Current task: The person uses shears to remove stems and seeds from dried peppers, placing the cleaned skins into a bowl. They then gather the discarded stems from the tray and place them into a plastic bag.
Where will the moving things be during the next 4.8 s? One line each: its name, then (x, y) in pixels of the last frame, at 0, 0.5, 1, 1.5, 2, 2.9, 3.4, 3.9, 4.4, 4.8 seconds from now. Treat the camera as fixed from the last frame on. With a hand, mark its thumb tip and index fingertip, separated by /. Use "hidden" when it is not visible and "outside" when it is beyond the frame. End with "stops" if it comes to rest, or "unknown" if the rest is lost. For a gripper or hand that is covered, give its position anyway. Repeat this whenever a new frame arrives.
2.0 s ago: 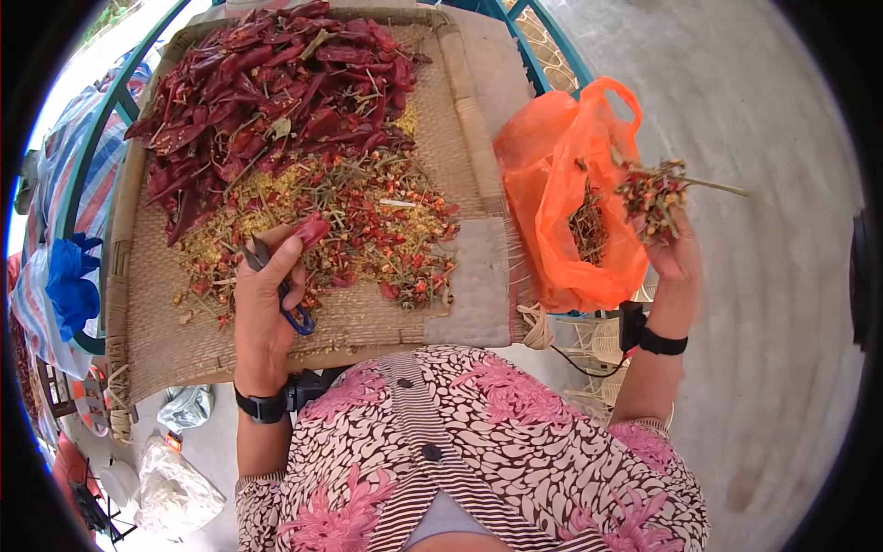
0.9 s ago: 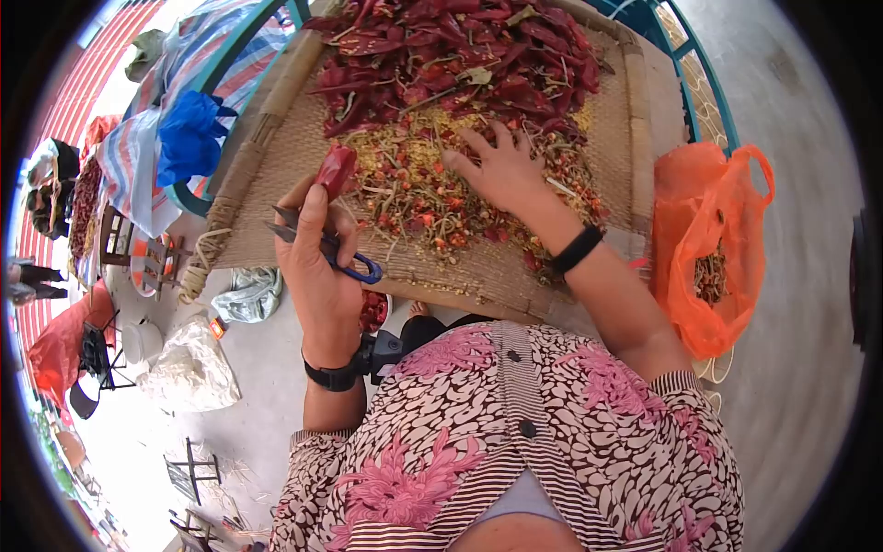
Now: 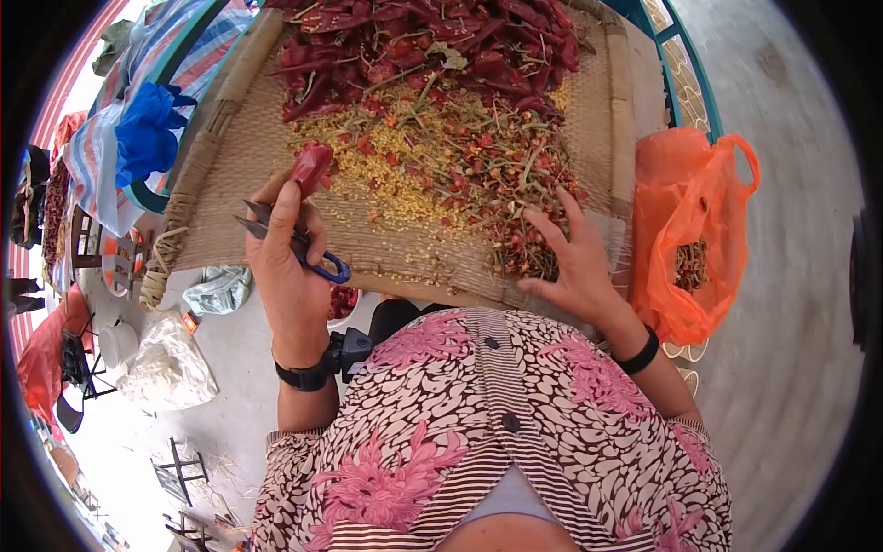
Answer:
blue-handled shears: (297, 246) (332, 233) (396, 212) (431, 217) (445, 224) (421, 197) (526, 251) (494, 205) (478, 202) (482, 210)
handful of pepper stems: (527, 228) (516, 212) (611, 185) (758, 270) (689, 264) stops
dried red pepper: (310, 167) (367, 161) (436, 159) (487, 182) (501, 192) (452, 138) (410, 159) (413, 178) (414, 186) (422, 193)
left hand: (284, 189)/(291, 170) (339, 178)/(340, 162) (411, 154)/(413, 148) (461, 178)/(461, 167) (480, 191)/(483, 177) (440, 153)/(426, 143) (425, 178)/(413, 151) (429, 193)/(429, 144) (426, 198)/(429, 183) (428, 201)/(426, 185)
right hand: (527, 274)/(531, 217) (523, 246)/(504, 215) (613, 206)/(605, 174) (768, 259)/(761, 236) (714, 213)/(714, 206) (443, 232)/(451, 194) (504, 202)/(492, 215) (473, 235)/(471, 175) (473, 226)/(484, 195) (475, 233)/(483, 213)

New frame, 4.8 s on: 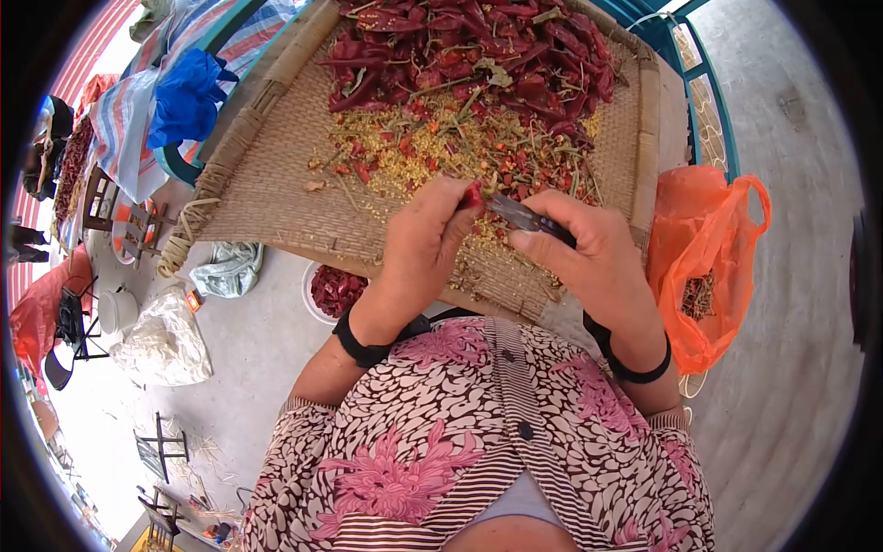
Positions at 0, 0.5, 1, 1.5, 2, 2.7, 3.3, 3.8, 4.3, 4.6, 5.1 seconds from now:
blue-handled shears: (527, 219) (530, 230) (540, 226) (542, 227) (532, 237) (568, 235) (546, 229) (574, 203) (528, 240) (544, 196) (505, 188)
dried red pepper: (470, 197) (484, 195) (488, 192) (492, 206) (503, 218) (509, 229) (506, 241) (458, 217) (403, 152) (371, 117) (409, 187)
dried dark red pepper: hidden hidden hidden hidden hidden hidden hidden hidden (363, 95) (411, 113) (442, 187)
left hand: (476, 205)/(475, 190) (478, 204)/(484, 185) (488, 207)/(492, 190) (488, 213)/(495, 200) (493, 224)/(496, 216) (510, 224)/(520, 213) (502, 232)/(515, 239) (483, 241)/(483, 212) (359, 104)/(346, 94) (393, 143)/(387, 115) (439, 208)/(437, 180)
right hand: (520, 240)/(525, 223) (528, 219)/(513, 244) (532, 245)/(539, 228) (538, 246)/(546, 219) (525, 249)/(523, 248) (531, 225)/(530, 212) (536, 207)/(527, 210) (548, 205)/(548, 199) (502, 239)/(500, 238) (520, 206)/(518, 202) (467, 177)/(462, 172)

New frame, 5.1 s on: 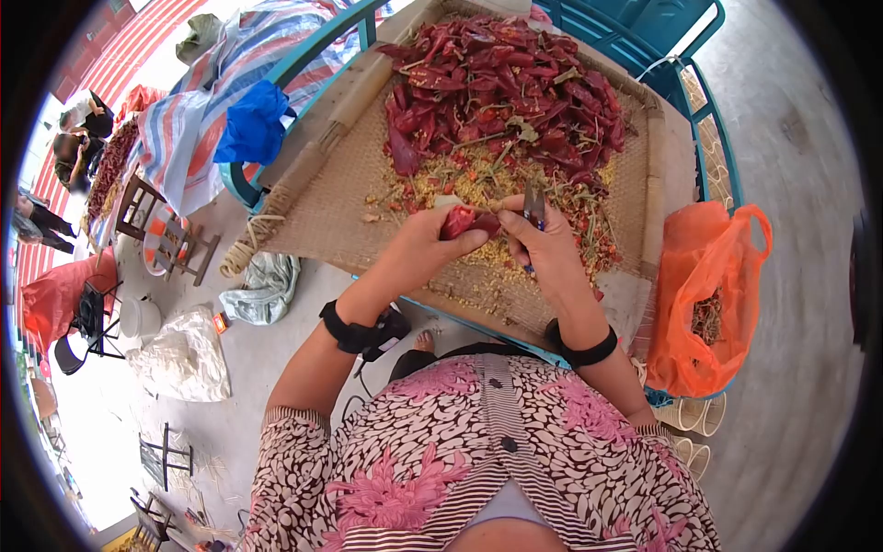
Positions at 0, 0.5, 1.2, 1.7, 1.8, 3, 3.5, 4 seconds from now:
blue-handled shears: (533, 224) (523, 245) (557, 253) (569, 140) (562, 139) (556, 201) (532, 227) (554, 236)
dried red pepper: (457, 221) (450, 235) (449, 229) (463, 236) (467, 236) (482, 224) (478, 225) (478, 238)
dried dark red pepper: (483, 222) (470, 248) (461, 228) (473, 240) (479, 242) (496, 227) (489, 228) (489, 242)
dried red pepper: hidden hidden hidden hidden (577, 130) (512, 211) (507, 252) (509, 251)
left hand: (481, 238)/(479, 217) (484, 254)/(482, 244) (473, 240)/(467, 237) (504, 235)/(496, 227) (509, 242)/(502, 228) (517, 222)/(509, 195) (513, 230)/(513, 218) (516, 245)/(516, 234)
right hand: (504, 214)/(499, 211) (491, 236)/(495, 231) (528, 238)/(529, 228) (562, 147)/(571, 134) (555, 148)/(566, 137) (531, 204)/(531, 200) (526, 218)/(529, 210) (539, 218)/(536, 224)

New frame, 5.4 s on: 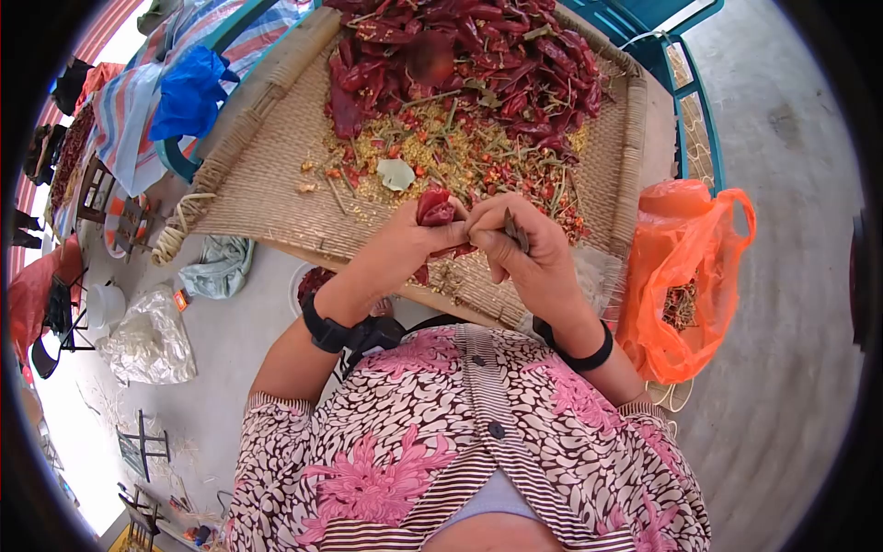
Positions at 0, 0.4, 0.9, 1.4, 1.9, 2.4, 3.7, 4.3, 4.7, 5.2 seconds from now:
blue-handled shears: (515, 232) (542, 198) (534, 127) (486, 236) (517, 198) (517, 222) (552, 134) (502, 187) (515, 174) (524, 181)
dried red pepper: (432, 206) (389, 183) (397, 190) (415, 185) (429, 201) (426, 217) (395, 203) (408, 181) (411, 180) (419, 177)
dried dark red pepper: (441, 215) (401, 189) (408, 194) (427, 186) (439, 203) (437, 223) (405, 207) (419, 182) (422, 184) (430, 182)
dried red pepper: (444, 251) (426, 214) (432, 211) (441, 209) (452, 194) (461, 216) (420, 196) (431, 170) (433, 168) (440, 170)
dried red pepper: hidden hidden (546, 114) (466, 186) (460, 198) (483, 222) (431, 189) (445, 165) (448, 165) (451, 175)
dried red pepper: hidden hidden hidden hidden hidden hidden (560, 123) (465, 192) (464, 178) (462, 191)
left hand: (470, 222)/(469, 220) (440, 184)/(435, 182) (448, 201)/(454, 187) (454, 182)/(466, 172) (478, 209)/(472, 187) (477, 237)/(475, 212) (439, 199)/(447, 188) (458, 175)/(463, 155) (465, 182)/(465, 160) (475, 195)/(472, 176)
right hand: (483, 230)/(482, 237) (530, 199)/(528, 189) (528, 137)/(529, 115) (487, 226)/(462, 210) (476, 196)/(482, 186) (505, 196)/(499, 201) (545, 140)/(556, 134) (480, 182)/(482, 169) (482, 176)/(485, 163) (489, 178)/(489, 171)

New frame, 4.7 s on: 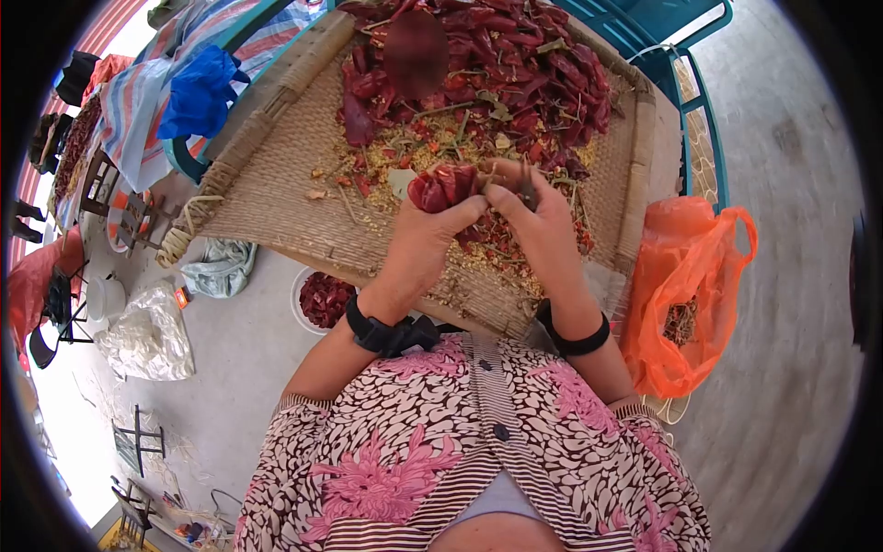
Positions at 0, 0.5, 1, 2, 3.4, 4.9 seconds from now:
blue-handled shears: (527, 190) (536, 199) (515, 229) (578, 214) (590, 166) (570, 150)
dried red pepper: (425, 193) (432, 191) (431, 191) (270, 281) hidden hidden
dried dark red pepper: (436, 197) (443, 196) (442, 198) (281, 285) hidden hidden
dried red pepper: (447, 182) (454, 184) (451, 184) (290, 274) hidden hidden
dried red pepper: (462, 179) (465, 189) (461, 191) (305, 279) hidden hidden
dried red pepper: (477, 193) (474, 206) (470, 208) (319, 292) hidden hidden
dried dark red pepper: hidden hidden hidden hidden (585, 154) (450, 215)
left hand: (479, 197)/(478, 176) (487, 211)/(485, 191) (488, 211)/(480, 196) (316, 305)/(315, 279) (430, 252)/(441, 223) (478, 220)/(464, 210)
right hand: (495, 191)/(498, 178) (502, 194)/(502, 187) (494, 205)/(502, 194) (565, 211)/(579, 211) (589, 170)/(596, 163) (564, 159)/(575, 157)

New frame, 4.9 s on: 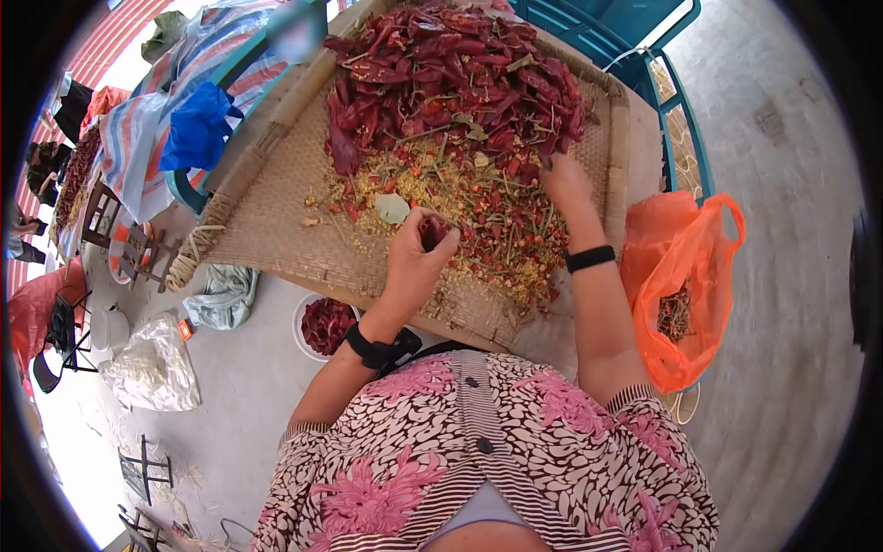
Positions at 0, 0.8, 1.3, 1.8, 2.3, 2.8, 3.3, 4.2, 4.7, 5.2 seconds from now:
blue-handled shears: (546, 161) (505, 213) (489, 252) (503, 252) (570, 216) (513, 164) (540, 190) (523, 161) (538, 173) (523, 210)
dried dark red pepper: (432, 232) (442, 234) (451, 252) (451, 263) (450, 262) (443, 254) (440, 252) (436, 247) (411, 239) (406, 235)
dried red pepper: (555, 149) (467, 217) (459, 246) (465, 249) (460, 251) (453, 247) (450, 245) (447, 240) (422, 231) (419, 245)
left hand: (458, 234)/(445, 226) (463, 235)/(459, 203) (475, 253)/(475, 217) (476, 258)/(485, 232) (466, 262)/(467, 255) (465, 263)/(457, 247) (464, 260)/(457, 246) (463, 254)/(451, 244) (445, 239)/(441, 225) (423, 229)/(435, 223)
right hand: (542, 171)/(552, 168) (482, 219)/(495, 202) (465, 241)/(465, 229) (490, 219)/(480, 228) (546, 198)/(544, 198) (509, 175)/(519, 167) (529, 196)/(528, 190) (516, 168)/(527, 170) (519, 177)/(526, 173) (520, 216)/(525, 206)

